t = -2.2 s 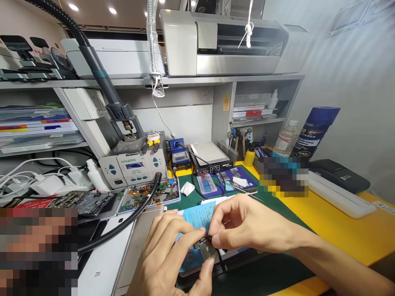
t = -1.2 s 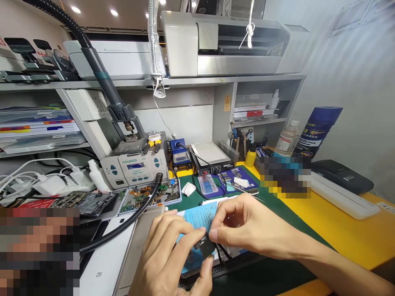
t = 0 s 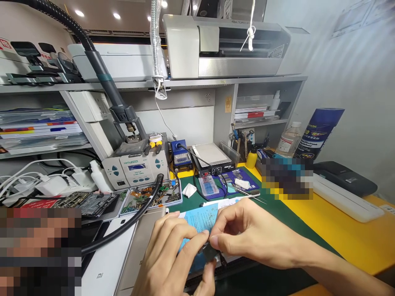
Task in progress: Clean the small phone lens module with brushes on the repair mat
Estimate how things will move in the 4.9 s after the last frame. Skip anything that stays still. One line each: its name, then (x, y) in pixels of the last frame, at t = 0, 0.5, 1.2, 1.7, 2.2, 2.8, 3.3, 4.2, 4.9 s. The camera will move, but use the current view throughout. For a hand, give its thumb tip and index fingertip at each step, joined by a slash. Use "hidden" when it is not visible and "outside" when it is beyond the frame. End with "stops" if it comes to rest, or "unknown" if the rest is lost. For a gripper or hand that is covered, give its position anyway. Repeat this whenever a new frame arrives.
right hand: (213, 245)/(216, 254) (216, 241)/(217, 250) (220, 243)/(221, 243) (222, 237)/(218, 239) (221, 241)/(215, 242) (220, 255)/(219, 249) (222, 246)/(219, 246) (220, 247)/(220, 250) (220, 238)/(211, 240)

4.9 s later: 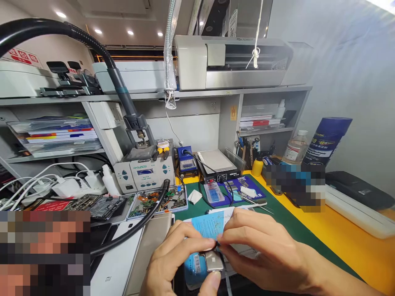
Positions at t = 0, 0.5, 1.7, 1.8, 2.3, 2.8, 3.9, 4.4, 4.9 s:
small phone camera module with flex cables: (214, 260) (211, 258) (215, 258) (217, 258) (218, 261) (220, 265) (217, 259) stops
right hand: (227, 246)/(219, 247) (227, 248)/(217, 247) (221, 246)/(226, 255) (222, 242)/(228, 254) (225, 246)/(226, 254) (226, 257)/(227, 262) (223, 245)/(228, 255) (226, 251)/(222, 245) (224, 256)/(219, 246)

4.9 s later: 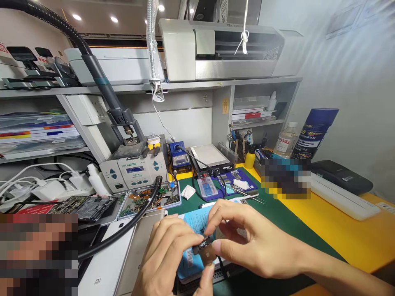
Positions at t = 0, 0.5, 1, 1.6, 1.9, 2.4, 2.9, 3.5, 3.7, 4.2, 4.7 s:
right hand: (215, 249)/(210, 240) (221, 246)/(206, 245) (222, 243)/(221, 250) (223, 247)/(230, 254) (221, 251)/(231, 259) (222, 243)/(230, 255) (216, 261)/(213, 244) (216, 255)/(212, 248) (217, 251)/(217, 247) (211, 242)/(218, 247) (212, 242)/(219, 247)

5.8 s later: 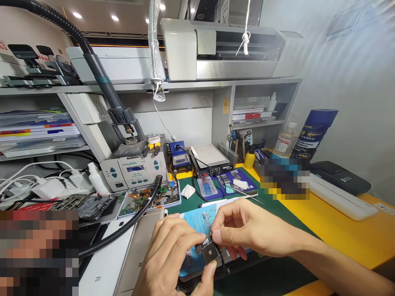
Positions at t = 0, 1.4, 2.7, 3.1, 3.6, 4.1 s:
left hand: (197, 254)/(205, 244) (196, 251)/(204, 242) (199, 262)/(206, 246) stops
right hand: (211, 243)/(217, 243) (208, 240)/(220, 246) (226, 245)/(220, 247) (223, 253)/(209, 241) (221, 247)/(213, 240) (220, 240)/(211, 243)

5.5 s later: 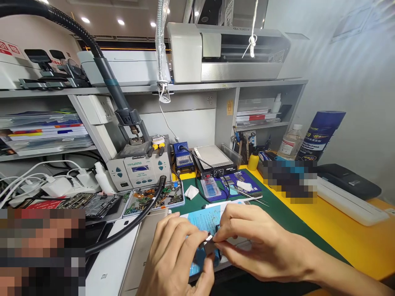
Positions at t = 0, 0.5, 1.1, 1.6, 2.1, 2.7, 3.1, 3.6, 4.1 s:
small phone camera module with flex cables: (209, 245) (203, 240) (202, 237) (203, 236) (203, 236) (204, 237) (203, 236) (204, 241) (205, 242)
left hand: (198, 251)/(208, 239) (197, 243)/(203, 237) (194, 240)/(199, 234) (196, 241)/(201, 234) (196, 239)/(201, 233) (196, 242)/(201, 232) (198, 242)/(200, 232) (200, 245)/(202, 238) (200, 248)/(204, 238)
right hand: (224, 244)/(218, 246) (217, 246)/(208, 246) (215, 241)/(209, 238) (213, 240)/(208, 235) (214, 239)/(207, 236) (214, 230)/(213, 243) (213, 231)/(209, 234) (212, 231)/(214, 243) (213, 234)/(215, 242)

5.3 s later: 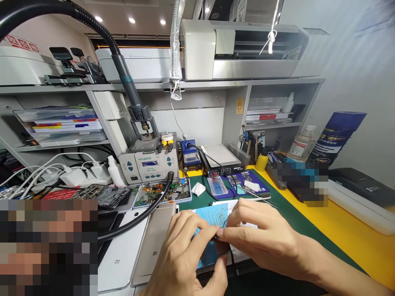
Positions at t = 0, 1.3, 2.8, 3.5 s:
left hand: (212, 251)/(222, 237) (210, 243)/(218, 229) (211, 245)/(218, 231) (211, 246)/(220, 234)
right hand: (228, 233)/(218, 235) (225, 235)/(226, 240) (226, 232)/(222, 228) (226, 234)/(228, 241)

